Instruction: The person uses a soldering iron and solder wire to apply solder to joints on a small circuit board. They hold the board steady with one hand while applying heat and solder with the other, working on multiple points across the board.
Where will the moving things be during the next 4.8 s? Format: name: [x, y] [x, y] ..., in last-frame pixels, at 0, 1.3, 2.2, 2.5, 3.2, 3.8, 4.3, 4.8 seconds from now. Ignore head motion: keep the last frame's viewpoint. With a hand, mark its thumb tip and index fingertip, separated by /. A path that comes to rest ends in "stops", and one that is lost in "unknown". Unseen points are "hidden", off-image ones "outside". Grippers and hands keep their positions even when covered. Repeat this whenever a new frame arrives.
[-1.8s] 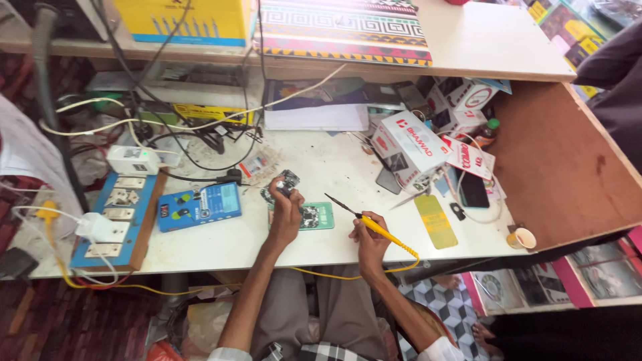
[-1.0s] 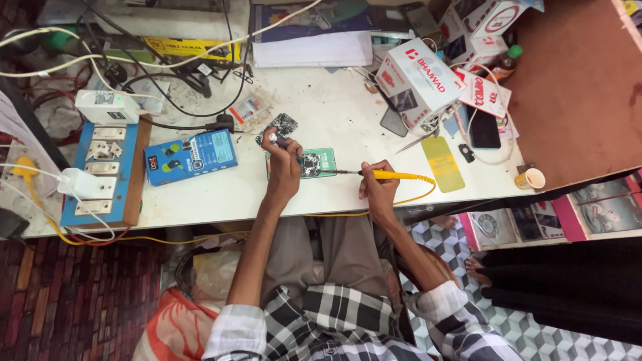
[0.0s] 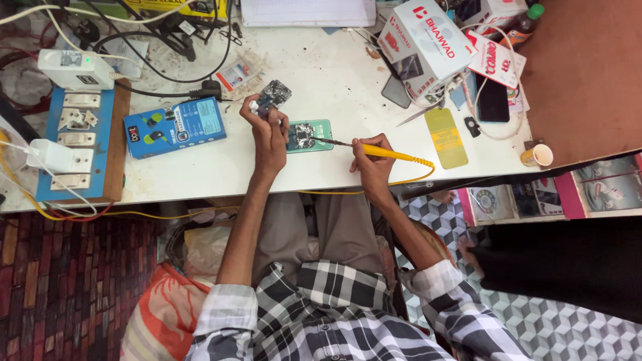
yellow soldering iron: [372, 150] [371, 150] [375, 149] [375, 149] [360, 144] [344, 124] [383, 149] [375, 158]
right hand: [355, 141]/[362, 145] [356, 141]/[363, 145] [361, 138]/[365, 146] [360, 137]/[364, 145] [342, 133]/[353, 144] [328, 113]/[344, 129] [374, 135]/[373, 146] [359, 147]/[367, 152]

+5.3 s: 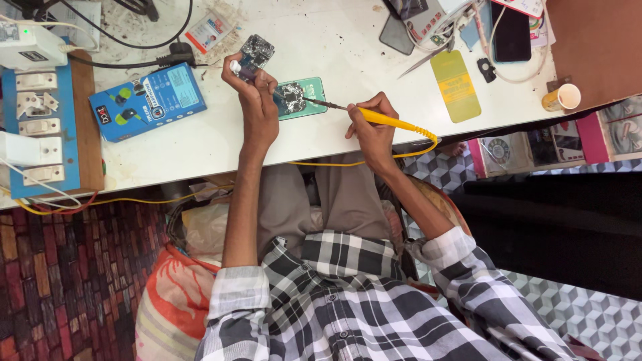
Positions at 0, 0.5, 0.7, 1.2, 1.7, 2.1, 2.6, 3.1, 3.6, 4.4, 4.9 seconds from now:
yellow soldering iron: [371, 116] [370, 112] [367, 113] [369, 111] [369, 112] [369, 112] [370, 113] [371, 115] [340, 86] [341, 93] [343, 91]
small purple screwdriver with silver cap: [248, 76] [245, 74] [244, 74] [244, 74] [245, 74] [244, 72] [244, 71] [248, 75] [251, 71] [258, 69] [257, 70]
left hand: [258, 72]/[244, 54] [257, 71]/[241, 53] [256, 72]/[240, 53] [255, 72]/[241, 54] [255, 70]/[240, 53] [255, 71]/[239, 53] [256, 69]/[238, 52] [260, 74]/[243, 56] [262, 71]/[245, 53] [270, 71]/[254, 46] [270, 70]/[259, 49]
right hand: [351, 105]/[361, 109] [350, 101]/[359, 107] [348, 103]/[358, 108] [351, 99]/[360, 106] [350, 103]/[359, 107] [349, 102]/[358, 108] [350, 103]/[359, 112] [352, 102]/[365, 117] [318, 79]/[339, 93] [320, 88]/[344, 100] [322, 86]/[345, 97]

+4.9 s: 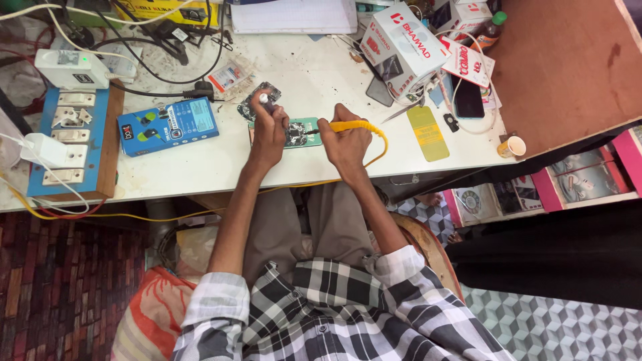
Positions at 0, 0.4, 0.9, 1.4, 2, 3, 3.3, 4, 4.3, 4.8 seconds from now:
yellow soldering iron: [339, 126] [367, 134] [365, 140] [370, 139] [362, 152] [364, 152] [365, 153] [367, 154] [360, 149] [323, 118]
small purple screwdriver with silver cap: [270, 107] [265, 114] stops
left hand: [280, 108]/[273, 92] [275, 113]/[267, 98] [273, 113]/[263, 99] stops
right hand: [322, 121]/[340, 131] [355, 126]/[357, 127] [353, 135]/[355, 130] [359, 131]/[355, 127] [347, 142]/[351, 146] [347, 143]/[353, 148] [349, 143]/[355, 149] [349, 143]/[356, 151] [343, 138]/[355, 149] [312, 108]/[323, 120]

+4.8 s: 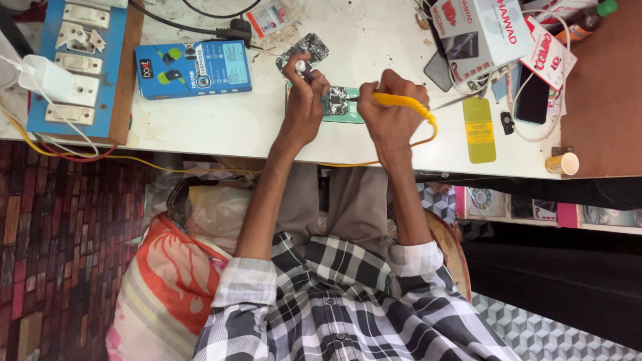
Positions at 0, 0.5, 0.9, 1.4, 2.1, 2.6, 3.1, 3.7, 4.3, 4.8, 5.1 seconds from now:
yellow soldering iron: [383, 98] [390, 82] [432, 104] [439, 136] [434, 124] [424, 124] stops
right hand: [373, 83]/[382, 101] [376, 79]/[386, 91] [426, 92]/[420, 89] [462, 136]/[437, 132] [445, 112]/[425, 119] [427, 111]/[413, 117] stops

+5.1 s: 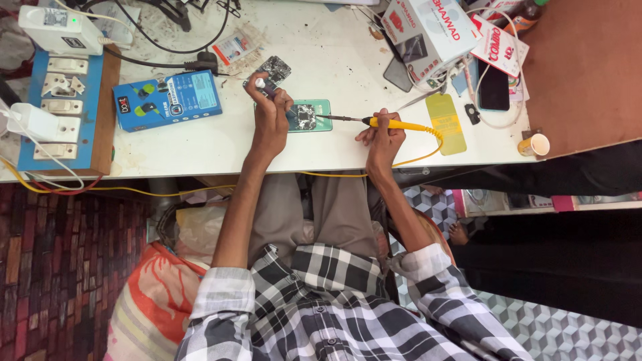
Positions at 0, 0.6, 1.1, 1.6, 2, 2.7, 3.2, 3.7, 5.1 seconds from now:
yellow soldering iron: [386, 123] [387, 124] [362, 118] [347, 98] [370, 90] [374, 92] [368, 98] [377, 102] [399, 123]
small purple screwdriver with silver cap: [270, 91] [271, 93] [272, 88] hidden hidden hidden hidden [295, 122] [291, 81]
left hand: [281, 90]/[270, 74] [283, 92]/[271, 75] [282, 88]/[274, 75] [327, 194]/[352, 197] [346, 244]/[390, 244] [352, 320]/[424, 300] [336, 284]/[398, 279] [300, 116]/[306, 114] [300, 84]/[299, 71]
right hand: [385, 110]/[375, 119] [385, 111]/[375, 120] [346, 104]/[352, 121] [330, 88]/[340, 103] [352, 85]/[362, 100] [359, 85]/[370, 99] [349, 88]/[361, 102] [362, 93]/[371, 106] [387, 112]/[389, 118]

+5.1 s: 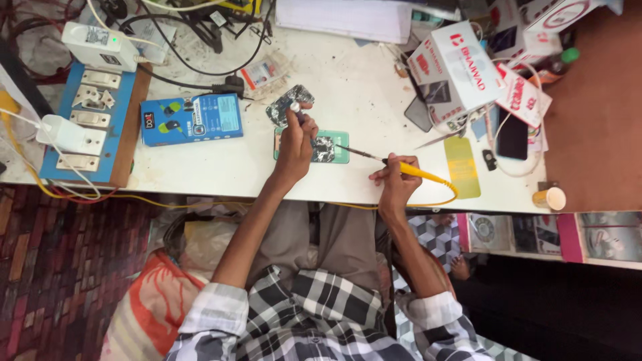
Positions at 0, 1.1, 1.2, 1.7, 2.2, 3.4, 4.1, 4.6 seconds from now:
right hand: [392, 155]/[394, 161] [382, 156]/[383, 163] stops

